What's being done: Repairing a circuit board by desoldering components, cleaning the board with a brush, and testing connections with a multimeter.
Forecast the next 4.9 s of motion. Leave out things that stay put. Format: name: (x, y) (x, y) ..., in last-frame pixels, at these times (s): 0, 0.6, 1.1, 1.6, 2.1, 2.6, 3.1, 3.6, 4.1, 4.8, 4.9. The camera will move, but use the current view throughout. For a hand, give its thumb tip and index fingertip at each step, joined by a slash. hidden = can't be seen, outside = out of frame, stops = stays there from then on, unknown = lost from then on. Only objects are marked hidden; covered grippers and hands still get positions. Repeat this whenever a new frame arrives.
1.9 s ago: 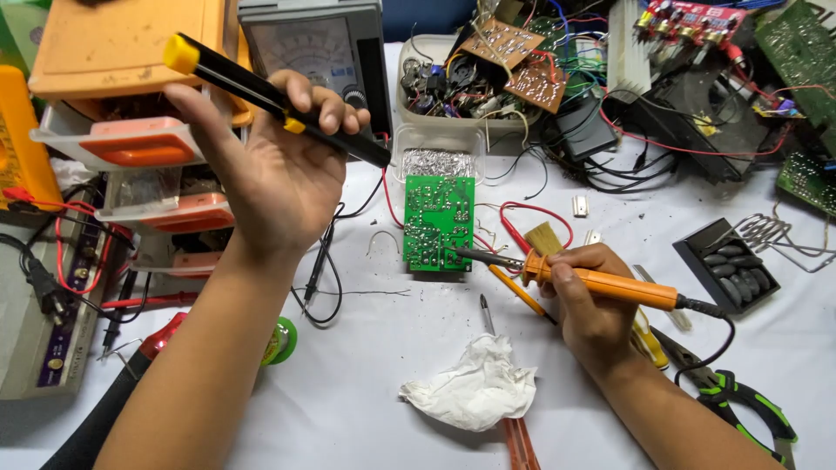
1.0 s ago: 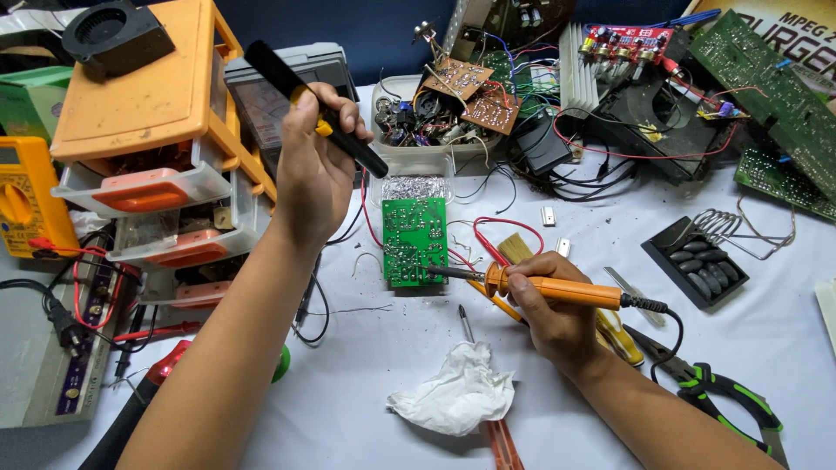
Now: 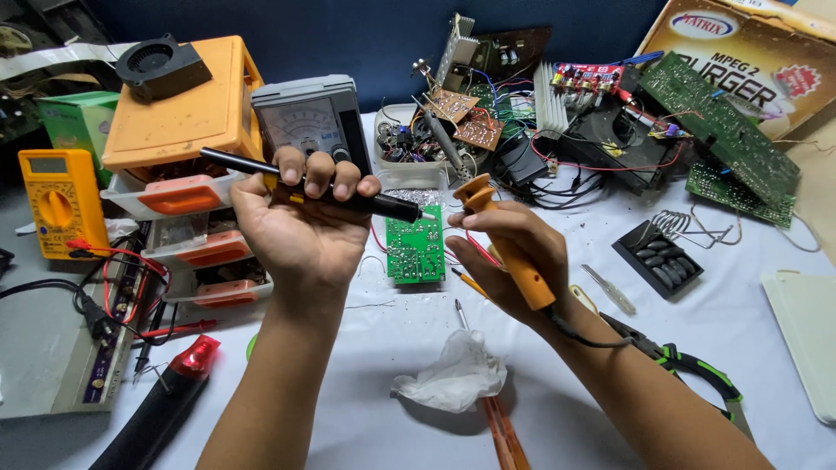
black and yellow desoldering pump: (311, 184) (318, 200) (296, 196) (229, 200) (237, 189) (333, 181) (349, 197) stops
orange soldering iron: (494, 222) (479, 229) (489, 226) (425, 165) (454, 192) (536, 265) (524, 280) (514, 283) stops
left hand: (267, 169)/(289, 180) (270, 185)/(293, 194) (244, 184)/(270, 194) (178, 194)/(206, 202) (176, 180)/(225, 177) (348, 196)/(350, 171) (365, 210)/(361, 196) stops
right hand: (448, 238)/(461, 223) (441, 238)/(448, 229) (450, 236)/(457, 230) (415, 173)/(403, 173) (431, 204)/(421, 195) (515, 261)/(512, 250) (515, 273)/(510, 275) (505, 276)/(499, 278) stops

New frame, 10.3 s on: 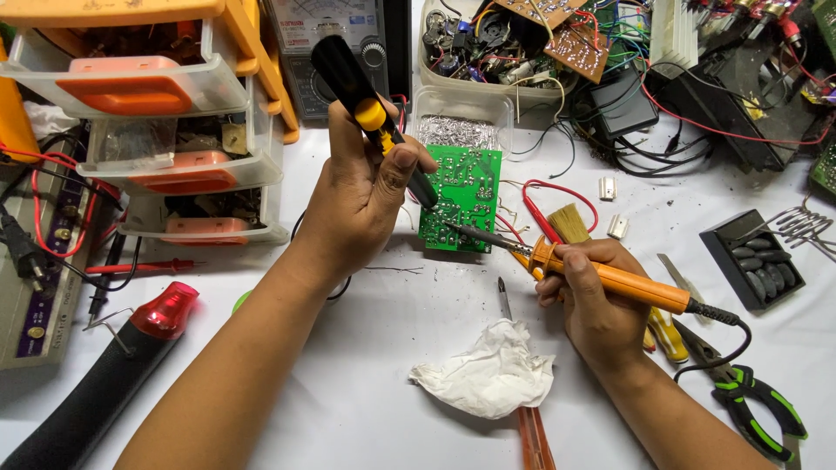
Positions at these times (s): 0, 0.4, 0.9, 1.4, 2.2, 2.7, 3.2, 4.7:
left hand: (405, 151)/(394, 123) (404, 153)/(394, 122) (406, 154)/(393, 121) (406, 153)/(392, 124) (406, 151)/(396, 121) (409, 156)/(393, 125) (417, 166)/(398, 126) (415, 163)/(403, 124)
right hand: (574, 253)/(561, 254) (576, 256)/(565, 257) (574, 258)/(563, 259) (564, 272)/(554, 272) (570, 265)/(559, 265) (570, 257)/(559, 258) stops

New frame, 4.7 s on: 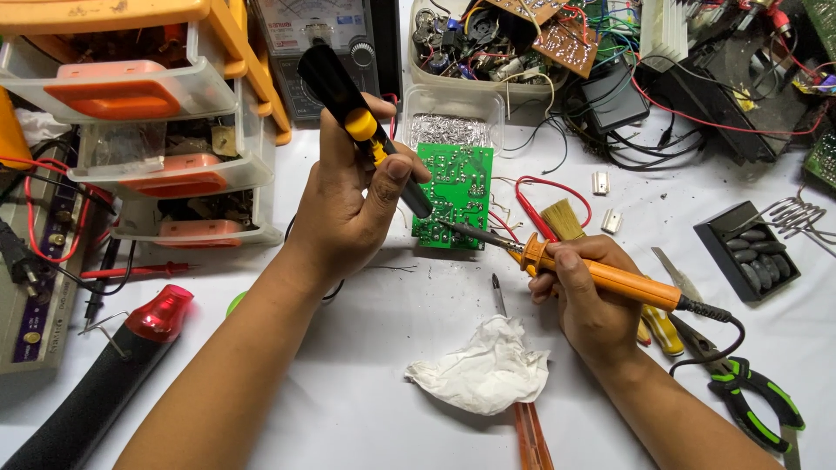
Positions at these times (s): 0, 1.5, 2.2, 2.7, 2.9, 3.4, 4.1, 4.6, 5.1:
black and yellow desoldering pump: (367, 132) (368, 133) (372, 135) (377, 142) (388, 163) (389, 186) (394, 188) (330, 108) outside
orange soldering iron: (568, 265) (568, 265) (567, 267) (567, 263) (568, 265) (567, 262) (576, 261) (589, 257) (590, 263)
left hand: (401, 161)/(390, 123) (405, 162)/(390, 123) (407, 162)/(392, 127) (414, 173)/(395, 134) (425, 192)/(412, 159) (429, 213)/(410, 178) (429, 209)/(410, 181) (364, 124)/(356, 100) outside
right hand: (566, 251)/(555, 254) (568, 254)/(558, 256) (566, 253)/(554, 255) (564, 251)/(554, 252) (564, 249)/(552, 251) (562, 247)/(552, 250) (574, 245)/(561, 248) (591, 242)/(576, 245) (594, 248)/(577, 254)

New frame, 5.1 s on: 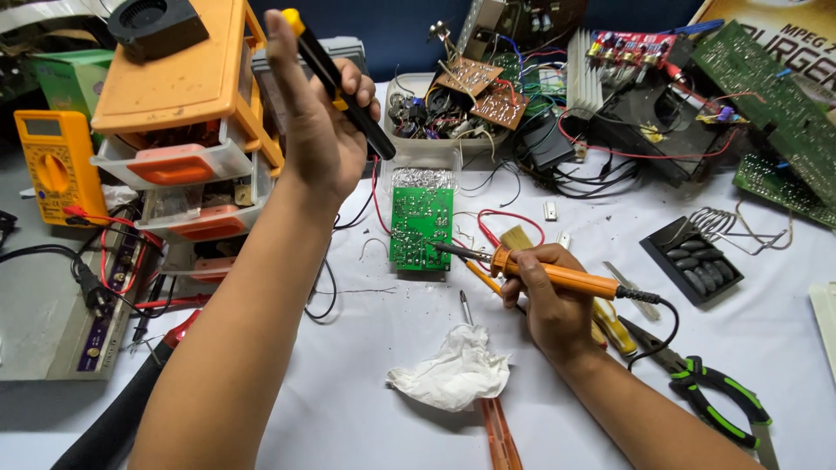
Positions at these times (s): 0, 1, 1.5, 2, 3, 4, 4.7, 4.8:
black and yellow desoldering pump: (340, 91) (319, 133) (316, 177) (337, 186) (325, 181) (267, 163) (255, 168) (259, 167)
orange soldering iron: (529, 270) (525, 266) (527, 272) (512, 275) (538, 266) (555, 264) stops
left hand: (269, 36)/(343, 90) (329, 133)/(340, 121) (325, 190)/(348, 179) (355, 202)/(356, 184) (349, 197)/(348, 178) (277, 173)/(284, 158) (266, 174)/(272, 159) (270, 172)/(276, 159)
right hand: (528, 256)/(519, 264) (524, 254)/(512, 253) (521, 263)/(513, 262) (506, 266)/(497, 263) (537, 251)/(523, 254) (562, 246)/(540, 253) stops

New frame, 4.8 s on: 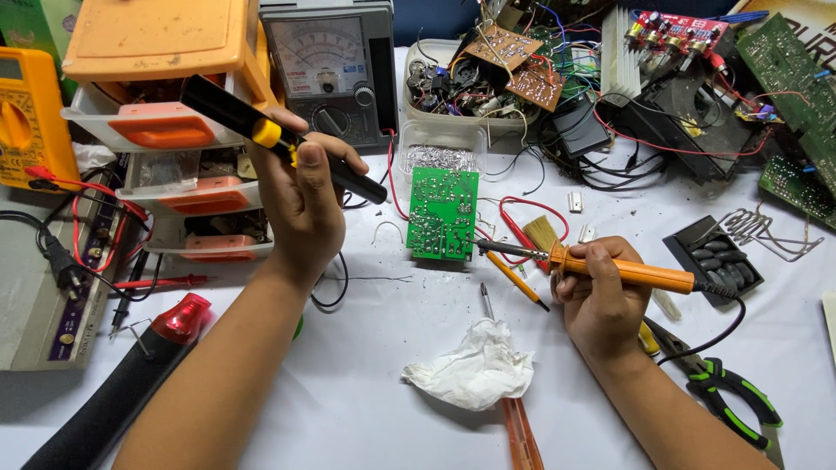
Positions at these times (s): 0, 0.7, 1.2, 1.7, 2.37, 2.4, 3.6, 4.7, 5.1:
black and yellow desoldering pump: (285, 140) (321, 146) (338, 148) stops
orange soldering iron: (588, 265) (568, 210) (535, 242) (528, 248) stops
left hand: (299, 148)/(304, 131) (349, 159)/(344, 140) (372, 164)/(364, 145) (374, 166)/(364, 149) (375, 167)/(366, 148) (375, 167)/(366, 148) (380, 171)/(369, 150) (380, 166)/(368, 145) (377, 164)/(365, 145)
right hand: (595, 246)/(571, 254) (577, 190)/(555, 199) (534, 231)/(520, 240) (526, 236)/(515, 242) stops

